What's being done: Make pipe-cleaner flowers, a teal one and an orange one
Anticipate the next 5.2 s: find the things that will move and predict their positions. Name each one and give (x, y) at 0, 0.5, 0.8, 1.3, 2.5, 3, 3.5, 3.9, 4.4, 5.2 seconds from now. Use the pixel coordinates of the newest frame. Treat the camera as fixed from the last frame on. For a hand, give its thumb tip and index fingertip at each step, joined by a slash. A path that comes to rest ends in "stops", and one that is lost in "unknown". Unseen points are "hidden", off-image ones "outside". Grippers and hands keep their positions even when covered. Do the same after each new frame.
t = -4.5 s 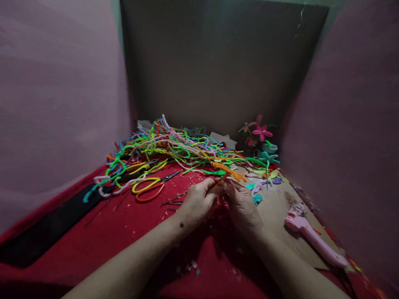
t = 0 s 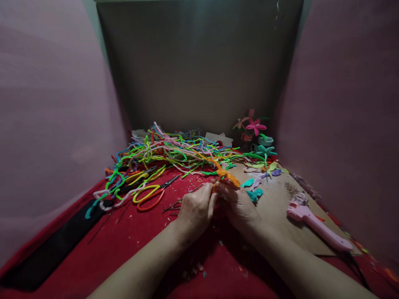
left hand: (215, 195)/(215, 197) (214, 187)/(215, 194) (218, 186)/(216, 192) (214, 190)/(217, 199) (210, 194)/(213, 198) (215, 189)/(216, 195) (216, 188)/(216, 196) (215, 196)/(216, 198) (212, 191)/(211, 202) (215, 190)/(217, 198)
right hand: (218, 184)/(216, 180) (217, 185)/(213, 185) (217, 184)/(212, 184) (218, 188)/(214, 189) (216, 185)/(212, 188) (216, 185)/(212, 184) (218, 185)/(213, 187) stops

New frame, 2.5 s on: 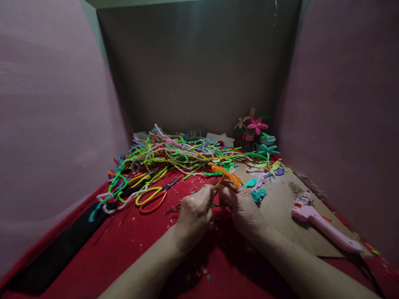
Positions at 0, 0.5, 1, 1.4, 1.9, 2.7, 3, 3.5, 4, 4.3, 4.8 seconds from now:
left hand: (212, 195)/(216, 200) (217, 190)/(219, 196) (218, 189)/(218, 198) (217, 197)/(218, 199) (214, 192)/(213, 203) (217, 191)/(220, 200) (217, 197)/(217, 202) (217, 191)/(220, 201) stops

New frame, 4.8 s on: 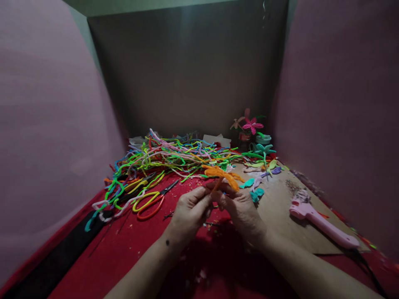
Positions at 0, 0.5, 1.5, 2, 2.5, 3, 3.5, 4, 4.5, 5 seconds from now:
orange pipe-cleaner flower: (223, 176) (220, 175) (230, 177) (229, 173) (228, 172) (233, 166) (226, 172) (222, 171) (222, 173) (225, 174)
left hand: (215, 194)/(217, 205) (212, 191)/(213, 201) (250, 205)/(246, 210) (244, 194)/(243, 192) (244, 197)/(242, 188) (225, 191)/(219, 185) (217, 194)/(217, 194) (217, 189)/(218, 200) (216, 191)/(216, 197) (214, 197)/(216, 198)
right hand: (213, 194)/(208, 188) (214, 190)/(208, 188) (224, 189)/(219, 189) unknown

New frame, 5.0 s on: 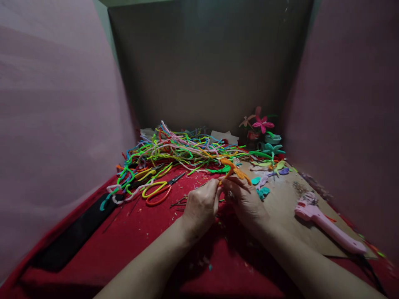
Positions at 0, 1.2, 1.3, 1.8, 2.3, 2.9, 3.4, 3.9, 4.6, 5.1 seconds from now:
left hand: (220, 190)/(222, 191) (222, 182)/(223, 193) (223, 183)/(223, 193) (224, 185)/(226, 191) (225, 184)/(226, 190) (219, 190)/(223, 194) (223, 183)/(223, 193) (223, 185)/(226, 191) (221, 183)/(221, 187) (219, 189)/(223, 194)

